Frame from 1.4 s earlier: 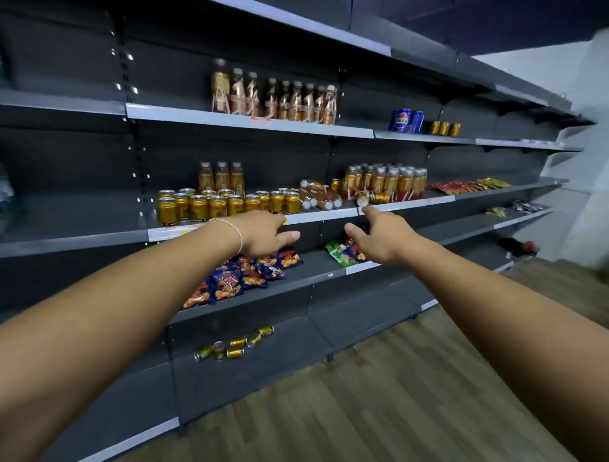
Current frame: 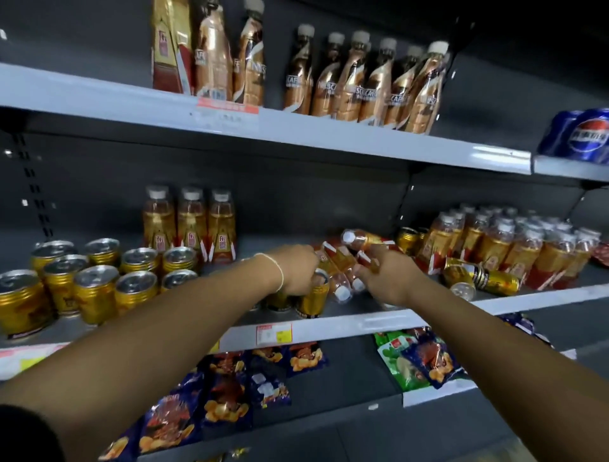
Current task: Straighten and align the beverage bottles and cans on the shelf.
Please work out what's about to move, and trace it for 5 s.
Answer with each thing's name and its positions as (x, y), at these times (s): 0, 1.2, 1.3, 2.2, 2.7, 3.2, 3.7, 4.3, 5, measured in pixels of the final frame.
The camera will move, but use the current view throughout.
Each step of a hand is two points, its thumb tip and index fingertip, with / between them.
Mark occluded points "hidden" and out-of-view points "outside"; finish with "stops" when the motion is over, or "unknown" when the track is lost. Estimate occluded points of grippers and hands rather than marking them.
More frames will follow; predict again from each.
gold drink can: (313, 293) (413, 262) (447, 268) outside outside outside outside (589, 260) (596, 266)
left hand: (324, 279)/(312, 272) (431, 251)/(419, 231) (465, 254)/(452, 235) outside outside outside outside/(608, 230) (598, 241)/(588, 228) (600, 236)/(593, 221)
right hand: (355, 264)/(367, 245) (486, 259)/(485, 243) (522, 268)/(523, 249) outside outside outside (597, 264)/(597, 255) (573, 270)/(574, 259) (586, 251)/(579, 231)

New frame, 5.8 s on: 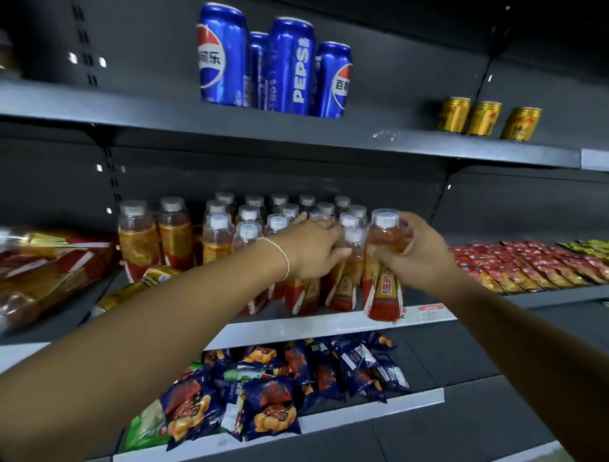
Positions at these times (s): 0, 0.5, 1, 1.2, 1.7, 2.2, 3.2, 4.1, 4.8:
amber drink bottle with red and gold label: (384, 267) (146, 321) outside outside outside outside outside outside outside
left hand: (348, 249)/(341, 228) (108, 296)/(119, 260) outside outside outside outside outside outside outside
right hand: (369, 248)/(383, 219) (111, 304)/(135, 263) outside outside outside outside outside outside outside

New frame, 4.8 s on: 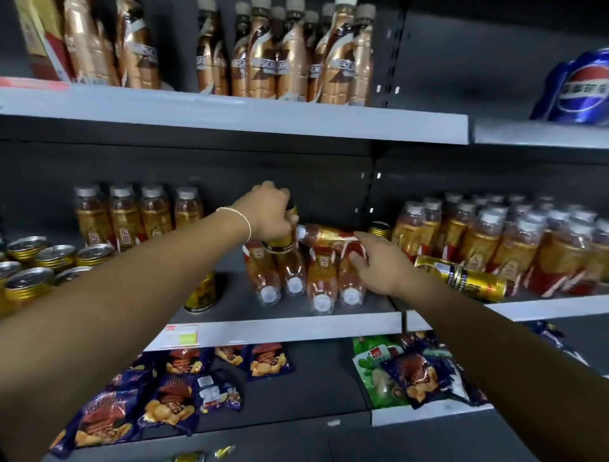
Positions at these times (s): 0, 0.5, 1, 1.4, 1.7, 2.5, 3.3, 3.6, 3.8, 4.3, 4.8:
gold drink can: (281, 229) (457, 283) (601, 328) outside outside outside outside (595, 239) (587, 244) stops
left hand: (293, 217)/(283, 205) (477, 269)/(460, 256) outside outside outside outside outside outside/(606, 222) outside/(604, 222) outside/(596, 208) outside/(583, 207)
right hand: (351, 253)/(356, 229) (534, 302)/(541, 272) outside outside outside outside (603, 225)/outside (583, 236)/(589, 235) (574, 243)/(581, 241) (576, 233)/(573, 225) (566, 233)/(572, 229)

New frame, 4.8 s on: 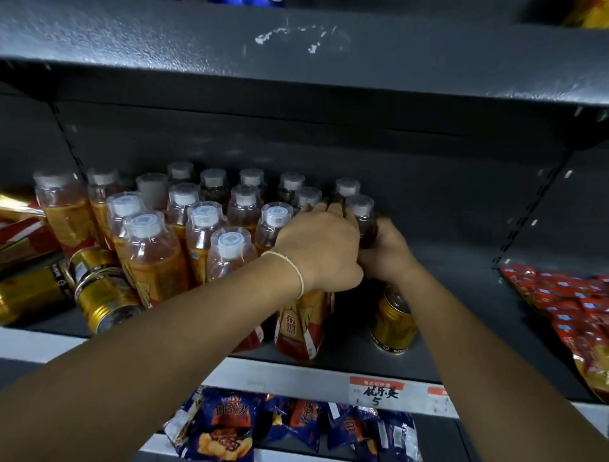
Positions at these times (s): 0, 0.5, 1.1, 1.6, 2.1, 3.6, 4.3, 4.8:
amber drink bottle with red and gold label: (360, 233) (375, 209) (360, 289) outside outside outside outside outside
left hand: (346, 260)/(345, 208) (348, 261)/(342, 215) (277, 298)/(289, 245) outside outside outside outside outside
right hand: (344, 249)/(347, 244) (349, 211)/(368, 194) (322, 273)/(354, 226) outside outside outside outside outside

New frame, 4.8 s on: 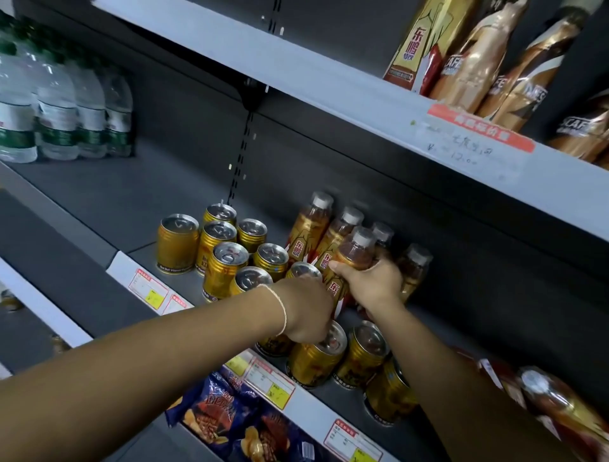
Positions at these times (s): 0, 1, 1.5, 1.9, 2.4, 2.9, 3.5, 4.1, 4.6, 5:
gold drink can: (390, 392) (393, 394) (459, 423) outside hidden hidden hidden hidden outside outside
amber drink bottle with red and gold label: (346, 271) (351, 282) (351, 282) (351, 282) hidden hidden hidden hidden hidden hidden
left hand: (327, 318)/(317, 312) (434, 409)/(405, 372) (515, 442)/(473, 386) outside unknown
right hand: (331, 260)/(357, 258) (434, 329)/(428, 326) outside/(557, 444) outside unknown

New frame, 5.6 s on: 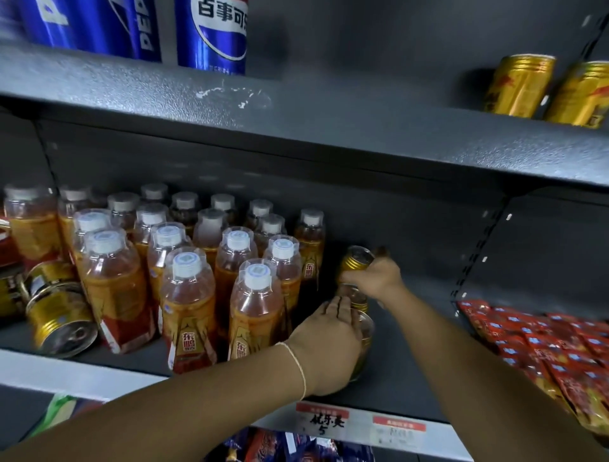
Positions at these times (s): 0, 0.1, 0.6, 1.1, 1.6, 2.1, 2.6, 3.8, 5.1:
gold drink can: (355, 267) (352, 271) (341, 278) (335, 276) (335, 276) (335, 276) (335, 276) hidden hidden
amber drink bottle with red and gold label: (309, 250) (309, 250) (309, 250) (309, 250) (308, 243) (340, 215) (381, 279) outside outside
left hand: (353, 344)/(357, 294) (347, 344)/(356, 297) (357, 346)/(355, 304) (360, 349)/(355, 292) (371, 340)/(355, 289) (369, 345)/(351, 293) (357, 400)/(357, 326) outside outside
right hand: (338, 278)/(358, 270) (336, 283)/(352, 279) (324, 278)/(347, 275) (305, 249)/(330, 241) (290, 254)/(311, 232) (322, 222)/(349, 199) (357, 269)/(391, 239) outside outside

